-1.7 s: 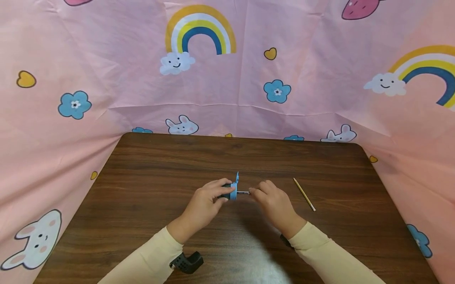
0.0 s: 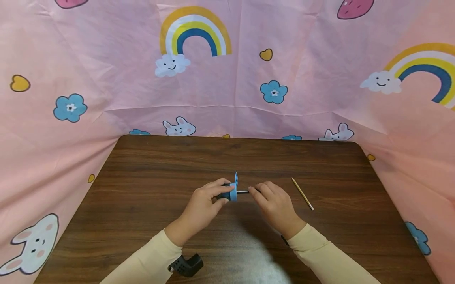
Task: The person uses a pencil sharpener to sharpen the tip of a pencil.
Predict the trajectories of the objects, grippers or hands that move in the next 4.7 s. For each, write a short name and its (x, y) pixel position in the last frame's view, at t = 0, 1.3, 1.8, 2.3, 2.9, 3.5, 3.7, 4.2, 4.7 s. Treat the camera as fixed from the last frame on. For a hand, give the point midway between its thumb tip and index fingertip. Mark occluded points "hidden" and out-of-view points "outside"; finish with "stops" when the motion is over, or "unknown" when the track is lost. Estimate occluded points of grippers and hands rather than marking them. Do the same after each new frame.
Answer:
black and white pencil: (247, 192) (249, 193) (247, 188) (246, 193) (247, 198) (247, 190) (248, 190) (247, 193) (250, 202)
left hand: (224, 194) (225, 197) (223, 191) (224, 196) (223, 200) (224, 194) (224, 194) (226, 196) (226, 204)
right hand: (244, 189) (239, 189) (243, 187) (241, 195) (240, 200) (241, 184) (243, 189) (241, 192) (244, 207)

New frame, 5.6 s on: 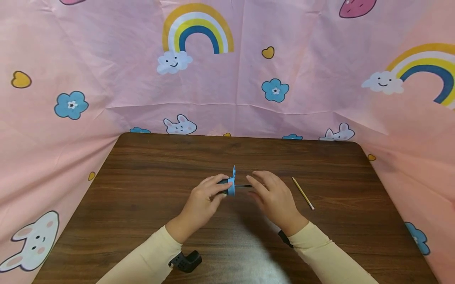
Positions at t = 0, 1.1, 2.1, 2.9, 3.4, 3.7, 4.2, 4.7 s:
blue pencil sharpener with flip lid: (230, 186) (233, 191) (231, 192) (235, 194) (232, 191) (233, 192) (227, 188) (227, 187)
black and white pencil: (247, 186) (248, 192) (248, 193) (251, 195) (250, 194) (252, 194) (257, 191) (265, 188)
left hand: (223, 189) (226, 195) (224, 195) (228, 197) (225, 194) (225, 196) (220, 191) (220, 190)
right hand: (241, 185) (241, 193) (243, 195) (242, 197) (244, 196) (245, 196) (252, 193) (259, 191)

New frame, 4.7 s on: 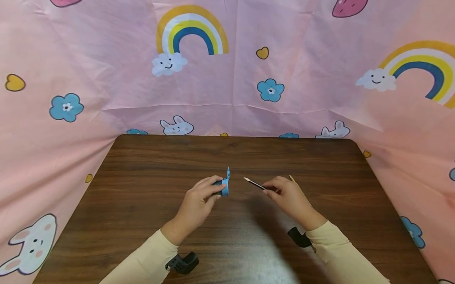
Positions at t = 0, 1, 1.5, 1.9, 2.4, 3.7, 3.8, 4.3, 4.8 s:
black and white pencil: (261, 187) (275, 183) (279, 188) (281, 191) (284, 193) stops
right hand: (255, 190) (269, 187) (272, 190) (274, 193) (277, 195) (285, 180) (286, 180) (290, 187) (294, 190)

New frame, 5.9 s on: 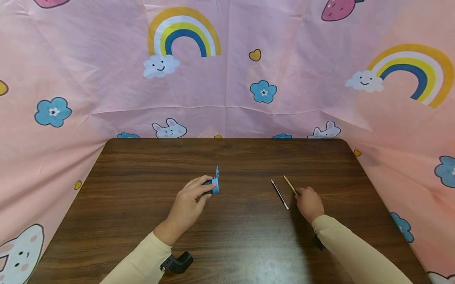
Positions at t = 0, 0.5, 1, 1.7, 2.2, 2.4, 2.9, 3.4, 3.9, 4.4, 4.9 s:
blue pencil sharpener with flip lid: (214, 186) (214, 186) (214, 186) (213, 185) (214, 186) (214, 187) (215, 187) (218, 188) (220, 189) (220, 193) (222, 194)
yellow pencil: (294, 190) (296, 188) (295, 186) (286, 180) (283, 182) (279, 186) (272, 189) (265, 193) (257, 196) (250, 200) (249, 200)
left hand: (207, 189) (207, 189) (207, 189) (205, 189) (206, 190) (206, 190) (207, 191) (210, 192) (212, 193) (214, 196) (215, 197)
right hand: (289, 194) (290, 193) (289, 188) (281, 182) (275, 182) (272, 184) (262, 186) (252, 189) (246, 190) (242, 192) (240, 193)

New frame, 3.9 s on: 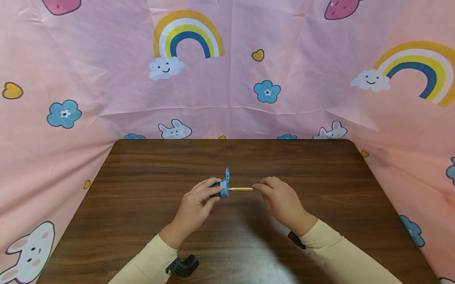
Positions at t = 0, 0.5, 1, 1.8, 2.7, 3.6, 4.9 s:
yellow pencil: (252, 189) (246, 192) (245, 192) (243, 192) (245, 198) (242, 189) (242, 192)
right hand: (249, 190) (245, 192) (243, 193) (241, 192) (240, 200) (239, 190) (239, 192)

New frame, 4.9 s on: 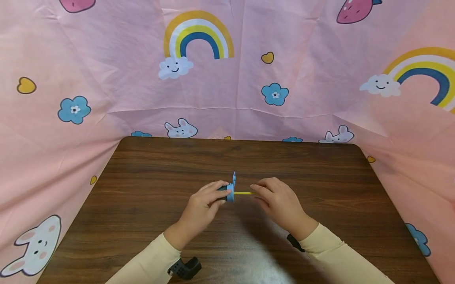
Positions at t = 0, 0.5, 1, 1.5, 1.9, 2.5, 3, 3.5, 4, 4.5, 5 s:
yellow pencil: (248, 193) (250, 195) (251, 202) (249, 193) (251, 202) (249, 197) (248, 197) (246, 193) (250, 202) (246, 191) (248, 199)
right hand: (245, 194) (249, 193) (247, 205) (247, 194) (246, 205) (244, 200) (242, 200) (245, 194) (245, 204) (244, 192) (243, 201)

